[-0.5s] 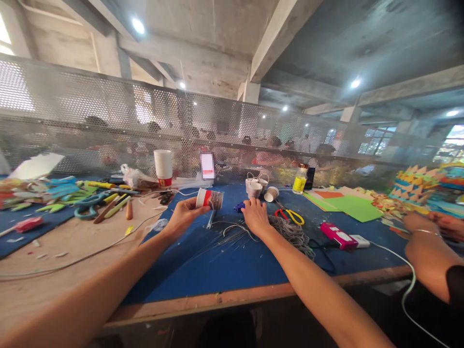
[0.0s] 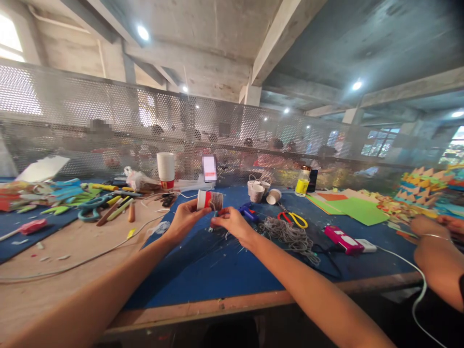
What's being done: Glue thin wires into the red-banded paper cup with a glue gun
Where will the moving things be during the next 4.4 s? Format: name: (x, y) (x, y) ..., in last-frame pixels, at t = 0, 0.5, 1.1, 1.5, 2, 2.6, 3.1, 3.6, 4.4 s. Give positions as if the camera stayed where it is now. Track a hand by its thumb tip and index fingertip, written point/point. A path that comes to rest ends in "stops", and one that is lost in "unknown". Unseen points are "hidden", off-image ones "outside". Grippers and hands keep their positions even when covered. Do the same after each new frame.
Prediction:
red-banded paper cup wrapped in cord: (210, 200) (217, 208) (221, 213) (221, 213) (222, 214) stops
thin grey cord strand: (225, 233) (233, 229) stops
left hand: (212, 209)/(213, 205) (218, 217)/(220, 212) (221, 221)/(224, 217) (222, 222)/(224, 218) (222, 222)/(225, 218) (213, 208)/(221, 213) (214, 209)/(216, 217) stops
right hand: (210, 220)/(219, 215) (232, 200)/(232, 203) (232, 201)/(231, 204) (232, 201)/(232, 205) (232, 202)/(232, 205) (233, 201)/(233, 205) (233, 201)/(233, 205) (233, 203)/(233, 206) (231, 205)/(231, 208)

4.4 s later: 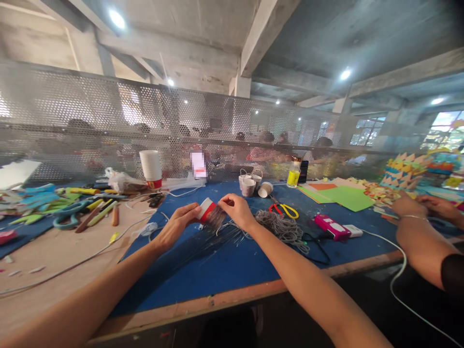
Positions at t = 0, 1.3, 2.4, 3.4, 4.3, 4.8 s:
red-banded paper cup wrapped in cord: (211, 214) (206, 205) (203, 201) (199, 200) (199, 202) (190, 206)
blue glue gun: hidden hidden (236, 204) (226, 189) (221, 192) (227, 192)
left hand: (202, 209)/(206, 215) (201, 207)/(204, 208) (196, 205)/(197, 203) (194, 203)/(194, 202) (194, 203)/(195, 203) (189, 204)/(188, 204)
right hand: (220, 201)/(220, 205) (215, 209)/(215, 205) (239, 207)/(245, 203) (221, 198)/(221, 200) (218, 203)/(218, 207) (219, 200)/(223, 199)

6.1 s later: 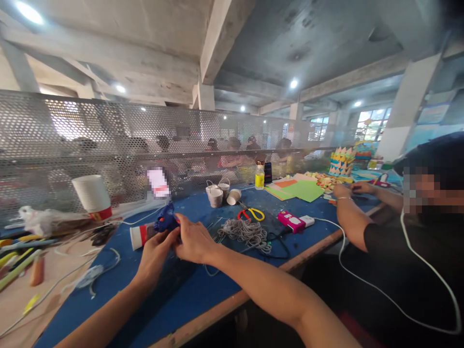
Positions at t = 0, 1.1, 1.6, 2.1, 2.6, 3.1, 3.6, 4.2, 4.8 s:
blue glue gun: (167, 220) hidden hidden (178, 229) (174, 228) (175, 230) (174, 231) (173, 226) (174, 226)
long translucent glue stick: hidden hidden hidden (231, 162) (227, 176) (241, 221) (214, 268) (216, 277) (207, 294)
right hand: (174, 241)/(176, 213) (236, 194)/(238, 190) (235, 190)/(236, 187) (237, 170)/(236, 169) (217, 179)/(210, 185) (207, 223)/(199, 225) (187, 248)/(169, 243) (177, 244)/(165, 239) (177, 243)/(171, 236)

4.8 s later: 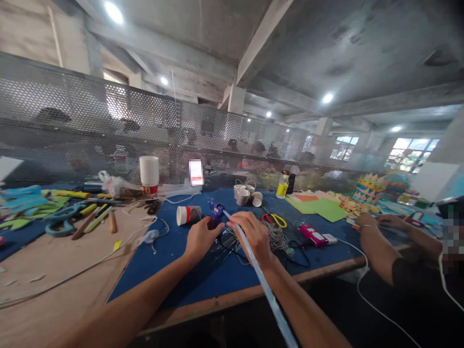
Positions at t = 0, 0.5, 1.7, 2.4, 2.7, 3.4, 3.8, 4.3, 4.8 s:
red-banded paper cup wrapped in cord: (188, 215) (188, 215) (188, 215) (188, 215) (188, 215) (188, 215) (188, 215) (191, 214) (199, 208)
blue glue gun: (217, 213) (217, 209) (218, 211) (221, 211) (222, 210) (230, 198) (229, 202) stops
long translucent glue stick: (257, 271) (263, 266) (258, 265) (272, 247) (262, 270) (278, 220) (277, 229) (280, 235) (281, 231)
right hand: (233, 226)/(229, 220) (235, 222)/(232, 216) (231, 220)/(228, 214) (229, 216)/(233, 207) (218, 219)/(222, 214) (228, 202)/(222, 202) (223, 208)/(222, 205) (223, 212)/(221, 208) (224, 210)/(221, 211)

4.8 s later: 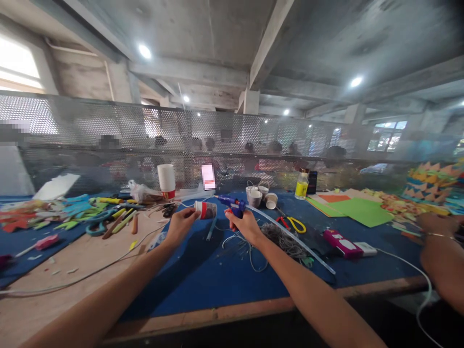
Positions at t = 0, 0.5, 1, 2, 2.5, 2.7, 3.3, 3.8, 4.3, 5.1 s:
blue glue gun: (235, 206) (234, 206) (227, 211) stops
long translucent glue stick: (292, 236) (298, 246) (290, 268) (294, 267) (295, 266) stops
right hand: (227, 212)/(225, 213) (226, 212)/(226, 214) (223, 219)/(226, 222) (222, 220)/(228, 223) (224, 217)/(230, 220) stops

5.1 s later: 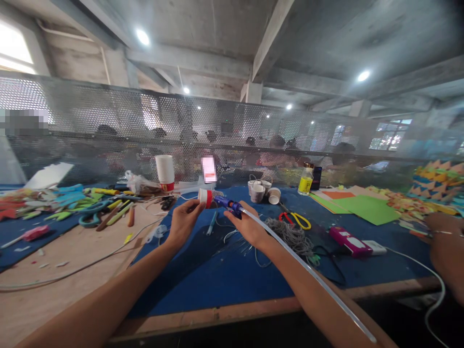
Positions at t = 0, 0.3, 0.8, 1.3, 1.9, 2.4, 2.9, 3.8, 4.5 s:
blue glue gun: (231, 206) (232, 206) (233, 204) (233, 204) (233, 205) (232, 206) (232, 206) (250, 203) (254, 193)
long translucent glue stick: (305, 266) (305, 265) (306, 263) (307, 262) (307, 261) (307, 261) (312, 254) (298, 220) (315, 223)
right hand: (226, 212)/(232, 214) (227, 211)/(232, 213) (227, 211)/(233, 213) (228, 210)/(233, 211) (228, 211)/(234, 212) (227, 212)/(232, 212) (226, 212)/(229, 213) (243, 201)/(245, 207) (248, 199)/(252, 197)

